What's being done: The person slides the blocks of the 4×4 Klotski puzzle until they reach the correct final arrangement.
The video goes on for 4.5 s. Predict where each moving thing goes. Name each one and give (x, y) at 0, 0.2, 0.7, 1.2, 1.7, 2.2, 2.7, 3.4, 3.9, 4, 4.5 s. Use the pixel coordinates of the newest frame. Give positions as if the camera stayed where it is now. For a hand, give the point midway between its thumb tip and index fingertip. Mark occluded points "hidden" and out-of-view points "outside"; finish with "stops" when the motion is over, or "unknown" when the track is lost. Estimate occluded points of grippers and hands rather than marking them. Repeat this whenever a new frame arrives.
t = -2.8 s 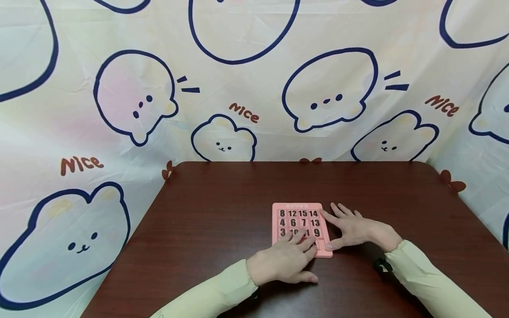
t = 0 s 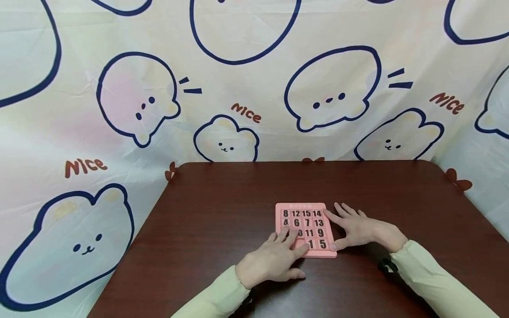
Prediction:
pink number 2 tile: hidden hidden (285, 244) (285, 243) (289, 243) (293, 244) (297, 244) stops
pink number 3 tile: (286, 233) (286, 233) (286, 233) (286, 233) (286, 233) hidden hidden (285, 233) (286, 244) stops
left hand: (303, 261) (302, 260) (283, 251) (280, 256) (285, 257) unknown

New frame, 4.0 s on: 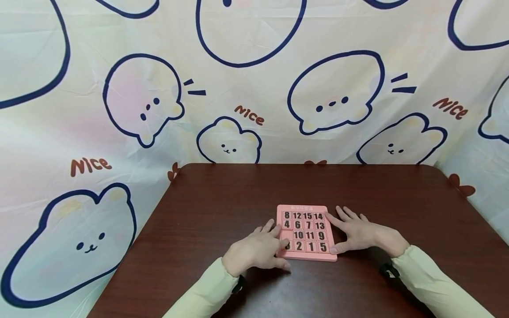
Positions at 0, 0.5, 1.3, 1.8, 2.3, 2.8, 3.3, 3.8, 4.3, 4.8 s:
pink number 4 tile: (286, 224) (286, 227) (286, 230) (287, 235) (287, 235) (287, 235) (287, 235) hidden hidden hidden
pink number 8 tile: (286, 215) (286, 215) (286, 215) (286, 215) (287, 216) (286, 220) (286, 224) stops
left hand: (286, 254) (285, 229) (283, 243) (287, 238) (286, 221) unknown

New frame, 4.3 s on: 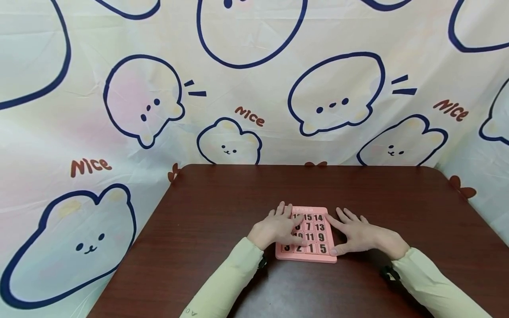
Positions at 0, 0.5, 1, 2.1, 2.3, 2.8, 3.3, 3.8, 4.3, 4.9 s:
pink number 15 tile: (308, 217) (308, 217) (308, 217) (301, 217) (298, 217) hidden hidden hidden (297, 217) (297, 217)
pink number 14 tile: (318, 217) (318, 217) (318, 217) (318, 217) (318, 217) (318, 217) (319, 217) hidden hidden (308, 217)
left hand: (301, 228) (292, 227) (295, 225) (303, 229) (298, 229) (304, 224) (318, 230) unknown

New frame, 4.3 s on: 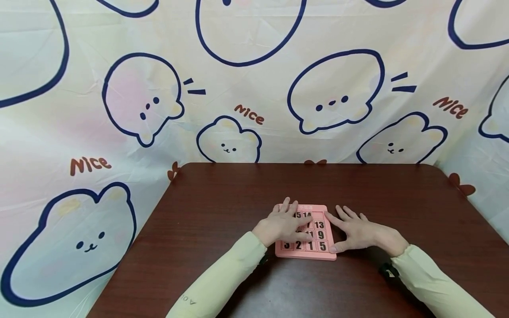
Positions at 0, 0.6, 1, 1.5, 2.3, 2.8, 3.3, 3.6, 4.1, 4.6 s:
pink number 9 tile: (321, 235) (321, 235) (321, 235) (321, 235) (321, 235) (320, 235) (320, 225) stops

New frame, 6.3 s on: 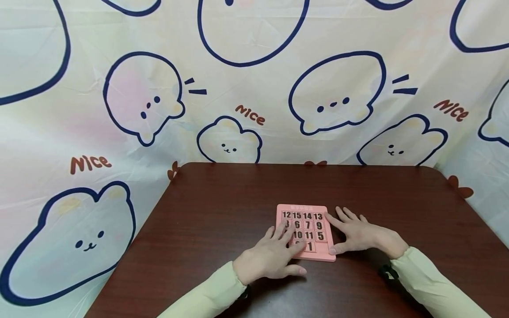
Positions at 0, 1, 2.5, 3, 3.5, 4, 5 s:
pink number 1 tile: (309, 246) (322, 247) stops
pink number 3 tile: hidden hidden hidden hidden (287, 246) (286, 246) (298, 246)
left hand: (302, 255) (319, 260) (306, 260) (305, 259) (289, 256) (284, 258) (296, 249)

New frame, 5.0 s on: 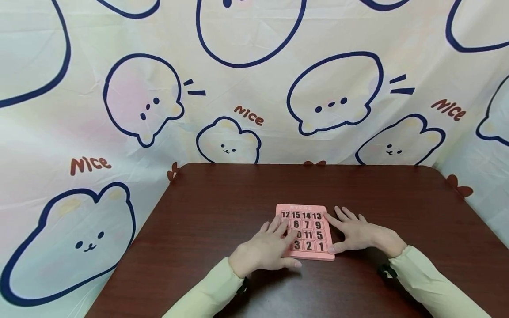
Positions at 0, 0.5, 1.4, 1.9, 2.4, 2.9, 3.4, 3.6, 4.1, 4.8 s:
pink number 4 tile: (285, 234) (285, 234) (285, 245) stops
pink number 8 tile: (285, 224) (285, 224) (285, 224) (285, 224) (285, 225) (285, 234) stops
left hand: (294, 248) (281, 244) (285, 251) (284, 232) (283, 236) (284, 242) (285, 222) (285, 222) unknown

